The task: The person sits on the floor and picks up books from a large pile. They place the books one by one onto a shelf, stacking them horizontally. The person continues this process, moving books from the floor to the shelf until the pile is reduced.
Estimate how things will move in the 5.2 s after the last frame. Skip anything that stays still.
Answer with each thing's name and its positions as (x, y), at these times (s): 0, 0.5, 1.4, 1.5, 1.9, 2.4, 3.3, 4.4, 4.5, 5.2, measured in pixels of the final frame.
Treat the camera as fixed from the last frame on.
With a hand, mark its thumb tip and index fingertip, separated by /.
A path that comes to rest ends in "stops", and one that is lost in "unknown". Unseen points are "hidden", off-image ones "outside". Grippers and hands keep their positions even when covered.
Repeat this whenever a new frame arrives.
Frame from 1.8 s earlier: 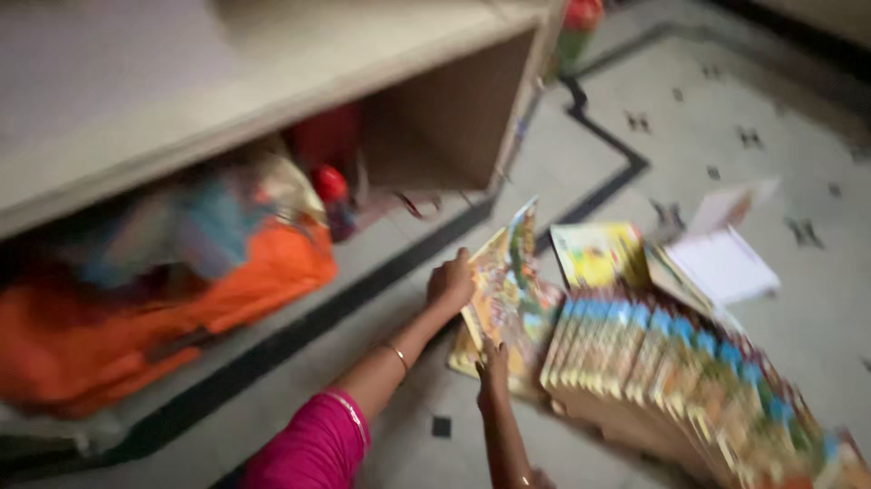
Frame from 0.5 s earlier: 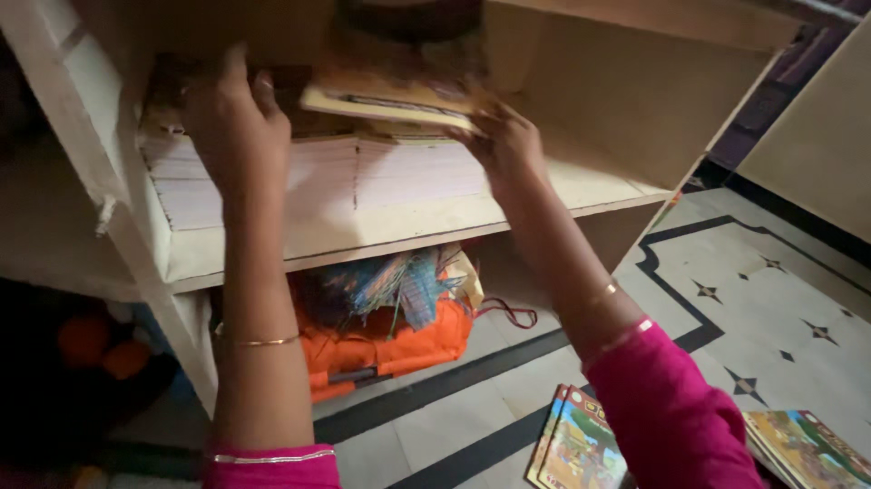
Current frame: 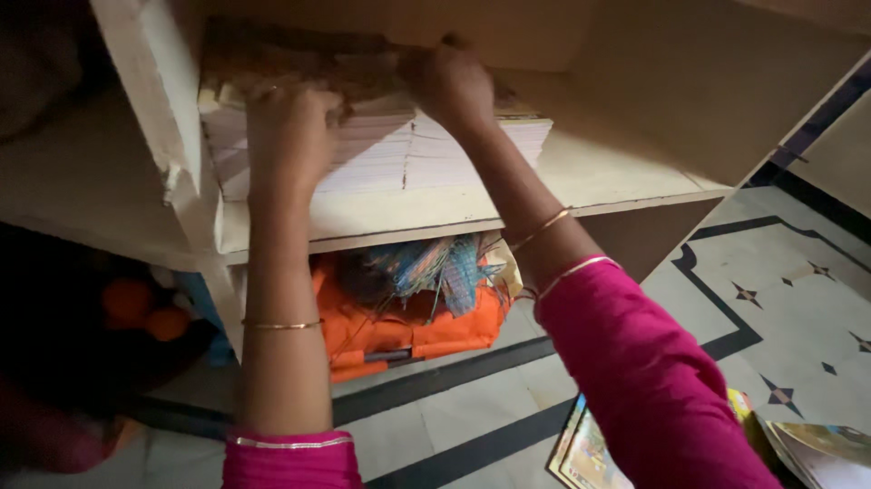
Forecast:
colorful illustrated textbook: (310, 65) (304, 69) (301, 66) (302, 67) (298, 64) (300, 66) (264, 68) stops
colorful illustrated textbook: (585, 452) (585, 452) (585, 452) (585, 452) (585, 452) (585, 452) (585, 452) (609, 444) (609, 441) (678, 330)
left hand: (338, 111)/(340, 106) (326, 119)/(321, 127) (304, 115)/(313, 120) (304, 114)/(313, 120) (297, 112)/(311, 117) (310, 117)/(312, 116) (398, 133)/(387, 95) (566, 464)/(552, 440) (567, 459)/(556, 441) (627, 333)/(621, 321)
right hand: (409, 67)/(415, 65) (425, 120)/(420, 101) (414, 122)/(411, 103) (414, 121)/(409, 104) (410, 121)/(408, 106) (409, 120)/(407, 110) (541, 217)/(537, 196) outside outside (670, 419)/(661, 413)

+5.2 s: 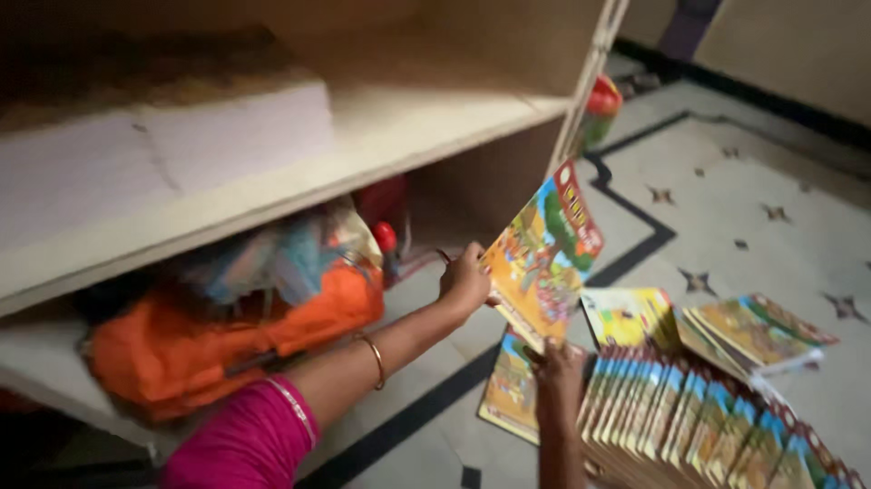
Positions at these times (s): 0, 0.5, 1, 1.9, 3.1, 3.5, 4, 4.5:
colorful illustrated textbook: (544, 255) (358, 77) (144, 9) (131, 43) (158, 42) (163, 43) (158, 43) (155, 43)
left hand: (490, 271)/(485, 261) (326, 101)/(306, 83) (147, 66)/(136, 39) (150, 99)/(162, 99) (152, 100)/(154, 118) (159, 103)/(148, 109) (159, 104)/(146, 108) (152, 100)/(142, 110)
right hand: (550, 342)/(544, 339) (476, 183)/(478, 172) (339, 44)/(331, 51) (343, 78)/(351, 64) (338, 107)/(319, 63) (335, 107)/(314, 67) stops

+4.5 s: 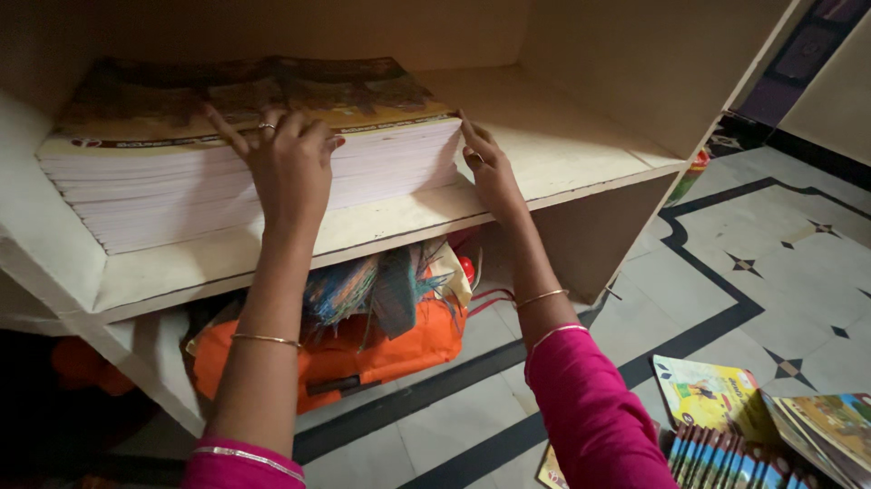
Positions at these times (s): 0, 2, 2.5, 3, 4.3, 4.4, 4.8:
colorful illustrated textbook: (357, 92) hidden (333, 106) stops
colorful illustrated textbook: (550, 469) (627, 335) (600, 227) (187, 57) (128, 97) (132, 97) (143, 97)
left hand: (334, 136)/(324, 144) (566, 326)/(566, 332) (500, 198)/(477, 172) (120, 106)/(94, 60) (158, 148)/(158, 142) (158, 146)/(157, 144) (151, 147)/(150, 145)
right hand: (468, 150)/(460, 114) (600, 426)/(604, 421) (651, 302)/(635, 273) (368, 96)/(368, 101) (290, 135)/(283, 115) (290, 134)/(284, 116) (293, 133)/(289, 119)

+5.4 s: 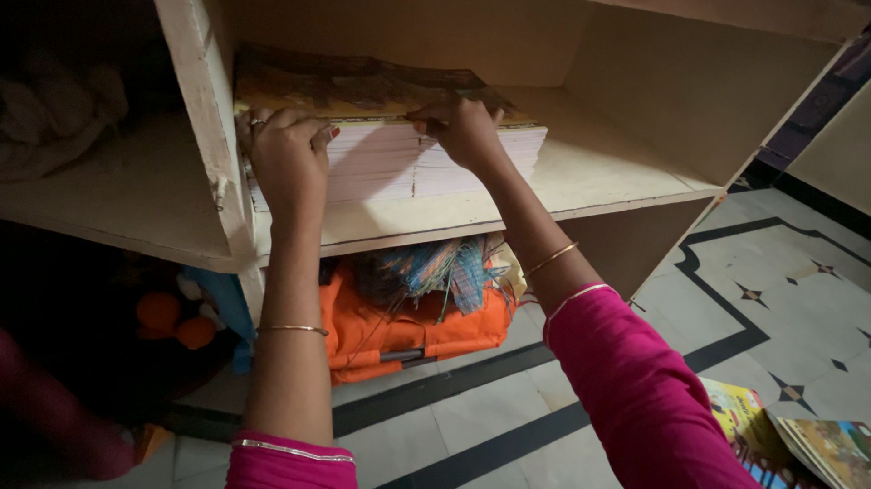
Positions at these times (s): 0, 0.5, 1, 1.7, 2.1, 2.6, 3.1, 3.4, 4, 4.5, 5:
colorful illustrated textbook: (325, 83) (319, 105) stops
colorful illustrated textbook: hidden hidden (678, 446) (678, 446) (674, 461) (694, 428) (784, 228) (635, 167) (486, 88) (462, 100) (467, 105)
left hand: (323, 124)/(326, 124) (369, 140)/(368, 133) (632, 311)/(656, 282) (660, 472)/(652, 469) outside (661, 433)/(656, 433) (716, 212)/(707, 214) (561, 126)/(535, 118) (422, 119)/(411, 99) (430, 142)/(430, 143) (421, 142)/(416, 147)
right hand: (417, 124)/(414, 117) (485, 152)/(482, 132) (793, 307)/(774, 286) (761, 456)/(750, 447) (784, 475)/(772, 464) (768, 444)/(760, 429) (787, 352)/(782, 329) (704, 229)/(688, 214) (561, 108)/(550, 107) (551, 124)/(541, 116) (549, 146)/(535, 134)

